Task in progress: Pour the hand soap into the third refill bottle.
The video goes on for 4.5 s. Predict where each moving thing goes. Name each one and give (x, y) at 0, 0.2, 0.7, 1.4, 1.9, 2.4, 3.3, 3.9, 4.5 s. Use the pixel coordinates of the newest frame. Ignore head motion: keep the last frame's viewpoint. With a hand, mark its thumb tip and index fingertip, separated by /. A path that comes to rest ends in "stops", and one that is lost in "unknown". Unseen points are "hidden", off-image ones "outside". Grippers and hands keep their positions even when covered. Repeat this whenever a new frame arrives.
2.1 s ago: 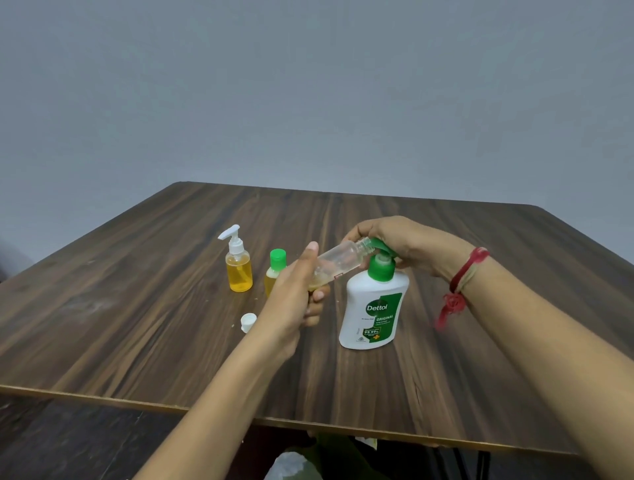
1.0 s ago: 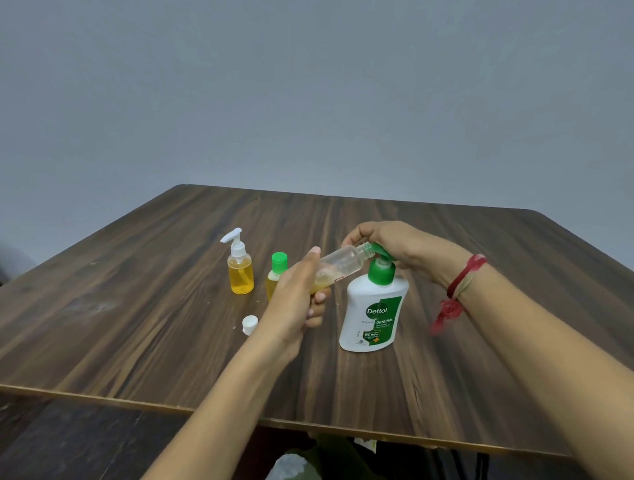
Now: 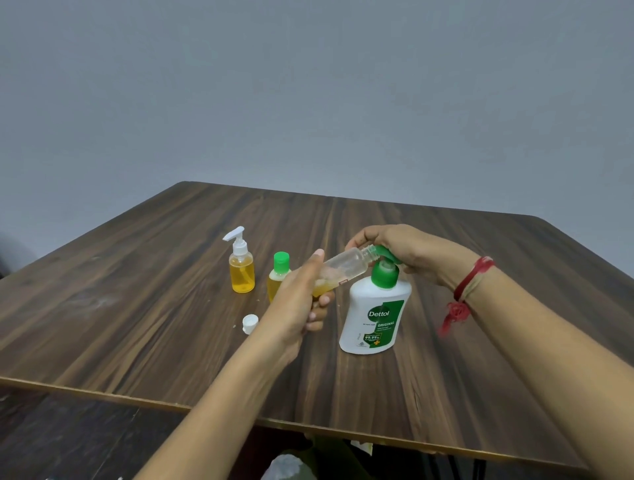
right hand: (373, 251)/(348, 256) (374, 253)/(348, 256) (374, 251)/(348, 258) (373, 257)/(347, 260) (372, 253)/(349, 261) (365, 253)/(346, 260) (363, 251)/(349, 258) (368, 247)/(339, 244) (371, 251)/(343, 247)

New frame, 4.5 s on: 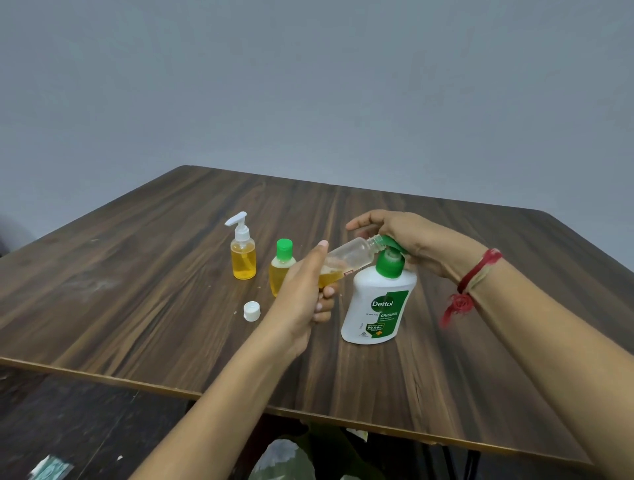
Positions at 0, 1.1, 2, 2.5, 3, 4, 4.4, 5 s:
right hand: (377, 240)/(348, 235) (379, 235)/(347, 232) (373, 240)/(346, 242) (378, 238)/(347, 241) (377, 235)/(348, 240) (377, 247)/(351, 250) (379, 241)/(351, 242) (374, 239)/(347, 242)

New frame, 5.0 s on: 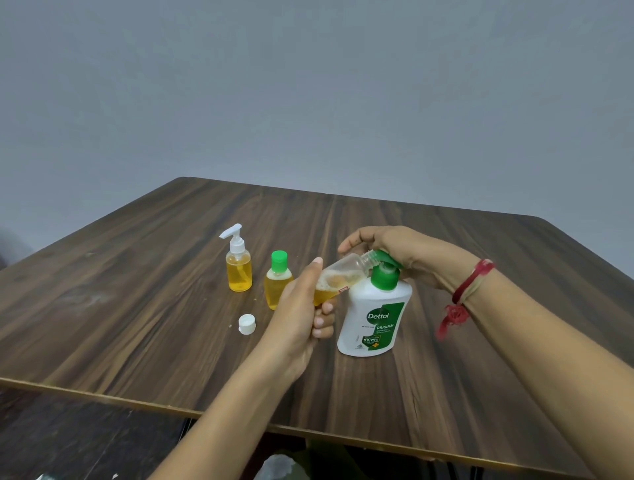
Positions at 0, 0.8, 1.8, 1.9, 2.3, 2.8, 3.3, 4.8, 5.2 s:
right hand: (368, 250)/(342, 252) (377, 255)/(347, 247) (372, 251)/(349, 240) (372, 249)/(350, 238) (373, 249)/(349, 238) (362, 242)/(343, 234) (344, 210)/(338, 236) (363, 233)/(338, 238) (367, 235)/(338, 239)

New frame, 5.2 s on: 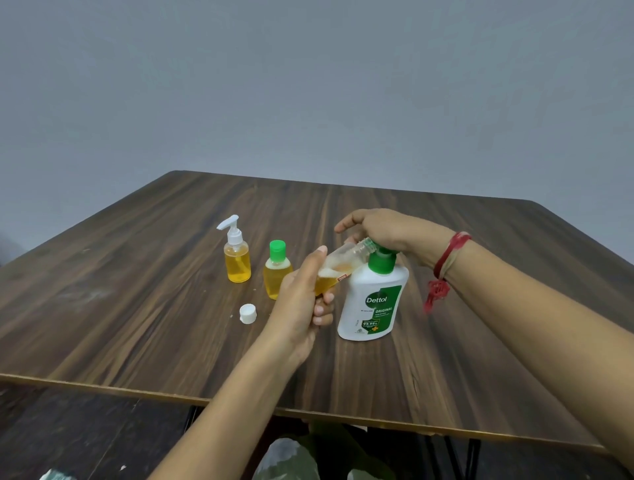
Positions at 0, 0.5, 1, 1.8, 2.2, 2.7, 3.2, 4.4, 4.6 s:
left hand: (327, 249)/(340, 270) (326, 246)/(337, 270) (326, 245)/(345, 273) (326, 248)/(342, 274) (327, 250)/(352, 280) (326, 250)/(342, 278) (327, 252)/(342, 280) (330, 254)/(352, 289) (328, 255)/(350, 288)

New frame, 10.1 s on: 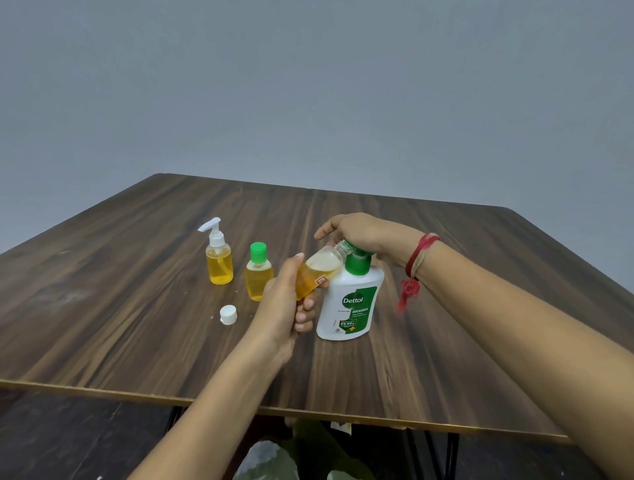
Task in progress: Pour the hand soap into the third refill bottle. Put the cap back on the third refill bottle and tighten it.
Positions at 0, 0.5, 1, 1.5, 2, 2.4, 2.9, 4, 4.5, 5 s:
small clear refill bottle with orange label: (318, 271) (320, 273) (320, 272) (318, 269) (318, 268) (317, 270) (319, 271) (303, 271) (201, 297) (185, 306)
left hand: (304, 253)/(325, 284) (304, 256)/(323, 285) (305, 254)/(321, 285) (303, 250)/(314, 279) (303, 250)/(315, 278) (303, 251)/(315, 278) (303, 254)/(315, 281) (292, 258)/(316, 282) (188, 284)/(210, 305) (172, 293)/(191, 315)
right hand: (336, 226)/(316, 236) (339, 228)/(319, 236) (337, 230)/(316, 238) (336, 228)/(318, 238) (336, 229)/(320, 236) (340, 232)/(325, 243) (338, 231)/(321, 242) (335, 216)/(337, 227) (323, 155)/(328, 163) (221, 322)/(224, 301)

